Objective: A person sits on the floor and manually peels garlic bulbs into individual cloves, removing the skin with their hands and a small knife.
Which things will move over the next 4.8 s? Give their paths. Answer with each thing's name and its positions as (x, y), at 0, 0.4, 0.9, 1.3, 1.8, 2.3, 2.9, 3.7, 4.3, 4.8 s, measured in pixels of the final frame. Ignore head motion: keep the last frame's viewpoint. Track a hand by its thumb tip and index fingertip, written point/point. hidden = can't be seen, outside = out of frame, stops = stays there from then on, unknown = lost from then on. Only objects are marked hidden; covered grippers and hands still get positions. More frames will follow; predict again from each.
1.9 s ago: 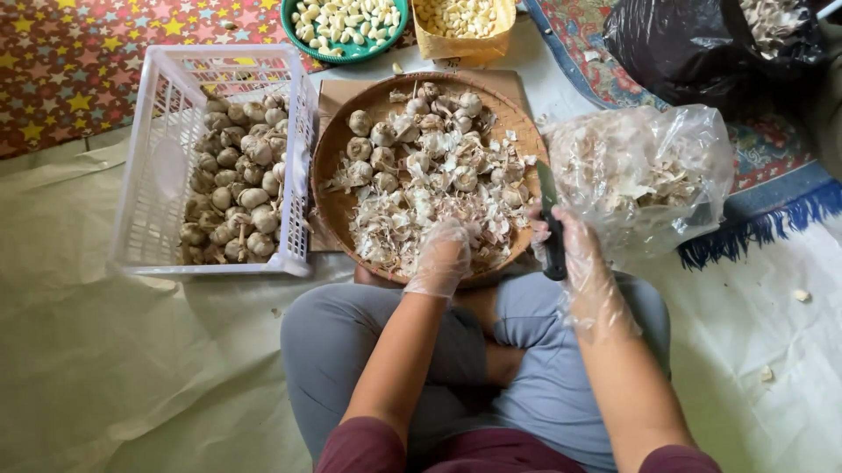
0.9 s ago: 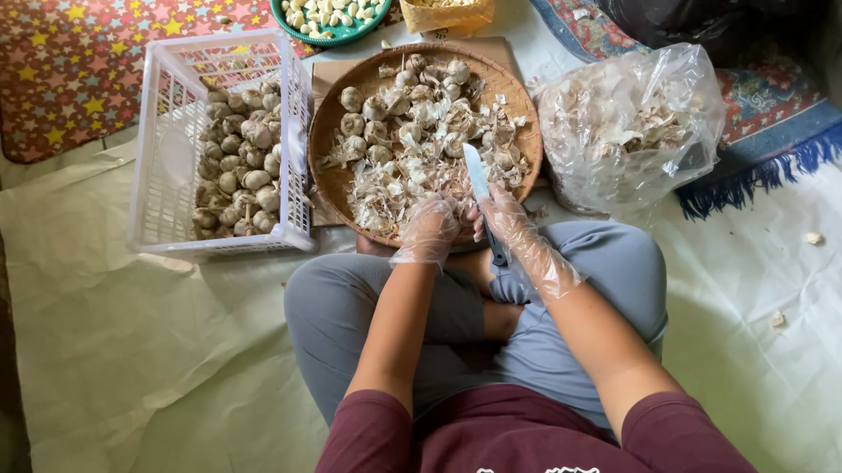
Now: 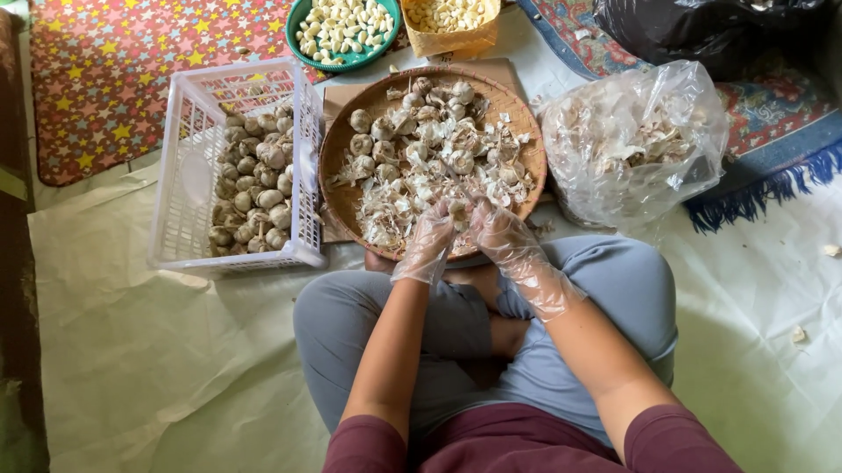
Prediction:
small black-handled knife: (485, 202) (483, 195) (471, 199) (471, 199) (477, 196) (493, 194) (491, 194) (470, 215) (475, 209) (479, 205)
garlic clove: (458, 210) (456, 208) (460, 212) (457, 215) (455, 212) hidden hidden (460, 219) (462, 229) (461, 227)
left hand: (471, 210)/(470, 211) (463, 206)/(463, 202) (468, 212)/(464, 209) (473, 216)/(471, 217) (469, 214)/(469, 211) (443, 215)/(442, 210) (454, 229)/(454, 228) (455, 228)/(458, 215) (452, 219)/(453, 219) (463, 230)/(464, 221)
right hand: (467, 211)/(467, 203) (479, 209)/(475, 193) (464, 217)/(463, 202) (466, 221)/(466, 210) (477, 215)/(476, 204) (495, 208)/(493, 203) (494, 211)/(496, 208) (482, 228)/(480, 220) (463, 236)/(465, 213) (483, 221)/(478, 206)

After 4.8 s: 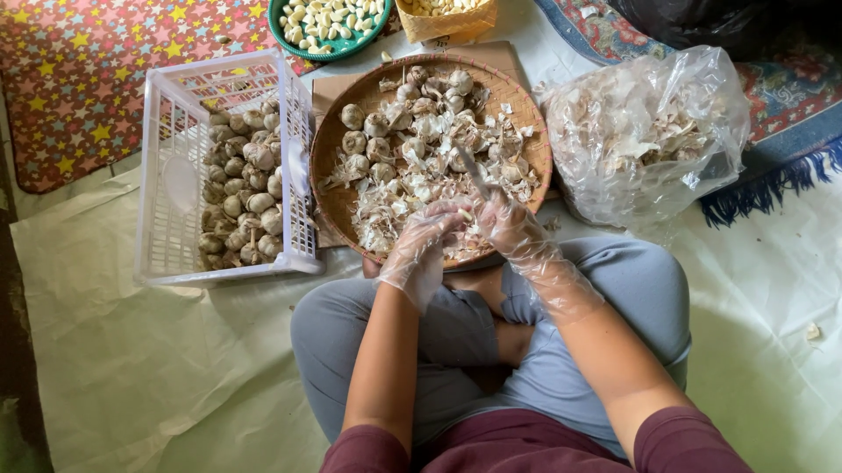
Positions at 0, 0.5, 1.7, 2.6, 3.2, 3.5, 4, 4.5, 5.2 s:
small black-handled knife: (482, 188) (464, 205) hidden (485, 190) (474, 197) (470, 200) (463, 204) (466, 206) hidden
right hand: (487, 205)/(481, 189) (469, 229)/(461, 197) (462, 227)/(461, 195) (494, 182)/(472, 161) (471, 229)/(468, 196) (470, 216)/(468, 190) (481, 213)/(477, 190) (513, 247)/(507, 225) (478, 229)/(468, 203)

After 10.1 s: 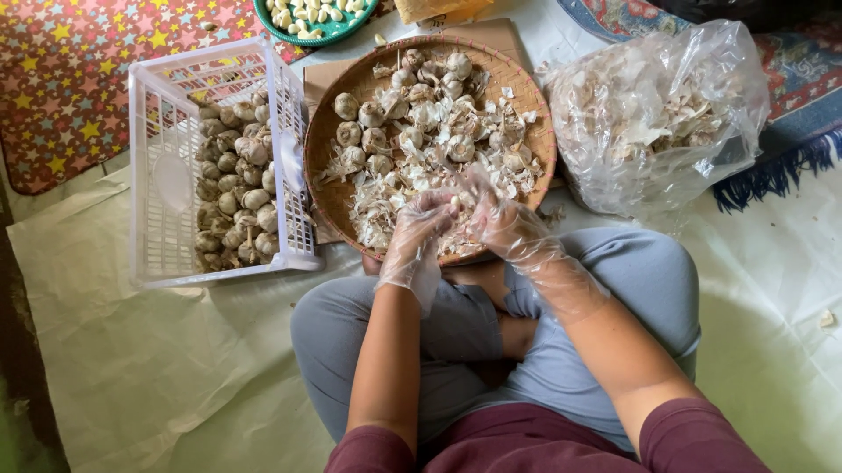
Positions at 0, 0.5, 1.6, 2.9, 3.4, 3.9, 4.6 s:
small black-handled knife: (475, 188) (470, 188) (515, 182) (426, 138) (478, 162) (512, 178) (541, 176)
left hand: (462, 207)/(460, 198) (458, 205)/(461, 200) (447, 214)/(444, 212) (452, 204)/(441, 204) (440, 222)/(437, 213) (449, 225)/(440, 225) (429, 182)/(417, 170)
right hand: (471, 216)/(466, 189) (479, 210)/(484, 198) (508, 200)/(516, 180) (436, 156)/(427, 152) (511, 135)/(514, 119) (499, 199)/(515, 183) (534, 163)/(530, 156)

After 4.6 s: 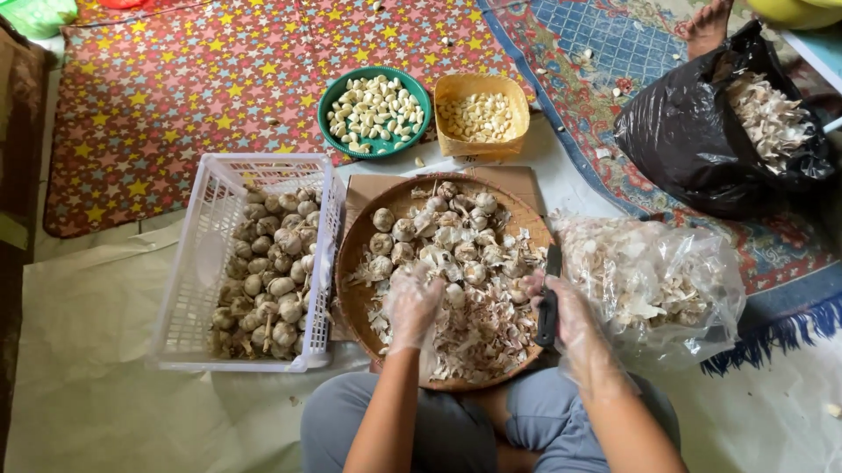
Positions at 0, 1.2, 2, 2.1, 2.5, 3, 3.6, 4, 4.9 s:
small black-handled knife: (550, 296) (501, 290) (496, 322) (497, 325) (505, 326) (524, 306) (516, 294) (506, 320) (503, 320)
whole garlic bulb: hidden (462, 295) (469, 339) (471, 342) (486, 346) (508, 299) (478, 289) (452, 285) (470, 305)
left hand: (445, 284)/(433, 268) (476, 297)/(471, 308) (486, 349)/(489, 337) (488, 354)/(494, 345) (478, 333)/(480, 332) (474, 306)/(460, 273) (494, 305)/(477, 278) (481, 300)/(467, 272) (483, 308)/(468, 291)
right hand: (546, 283)/(541, 274) (483, 293)/(503, 278) (473, 335)/(469, 330) (476, 337)/(470, 334) (491, 346)/(486, 338) (526, 283)/(493, 279) (506, 290)/(497, 293) (508, 323)/(504, 366) (502, 326)/(498, 291)

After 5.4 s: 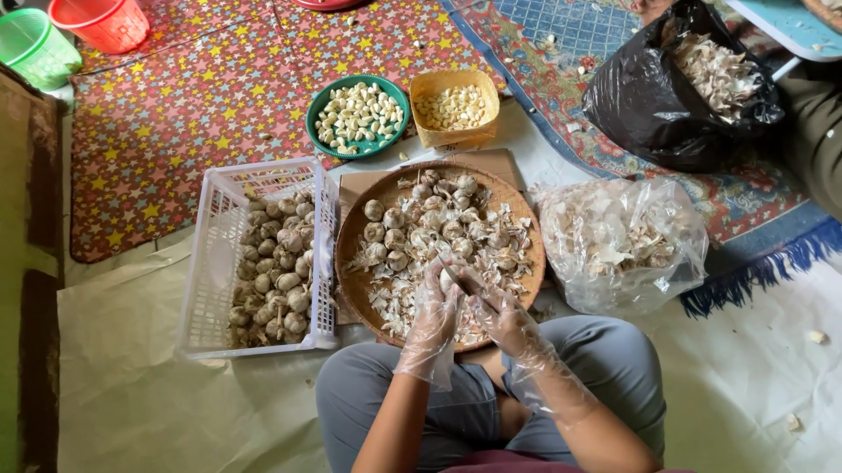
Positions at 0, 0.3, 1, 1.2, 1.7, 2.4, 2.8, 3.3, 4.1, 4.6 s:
small black-handled knife: (476, 296) (481, 291) (492, 310) (491, 306) (497, 286) (472, 302) (482, 292) (481, 309) (481, 297) (482, 287)
whole garlic bulb: (450, 279) (453, 278) (451, 279) (451, 285) (438, 271) (440, 281) (440, 279) (430, 275) (448, 283) (453, 279)
left hand: (455, 286)/(450, 266) (469, 281)/(462, 266) (460, 289)/(458, 265) (470, 291)/(466, 272) (430, 284)/(430, 255) (450, 296)/(432, 271) (454, 288)/(436, 265) (448, 287)/(423, 264) (457, 294)/(446, 268) (457, 291)/(453, 263)
right hand: (473, 309)/(468, 287) (468, 284)/(469, 285) (486, 285)/(485, 307) (485, 282)/(492, 309) (499, 278)/(486, 262) (465, 307)/(455, 263) (482, 289)/(473, 258) (471, 306)/(466, 267) (478, 299)/(464, 264) (479, 276)/(466, 272)

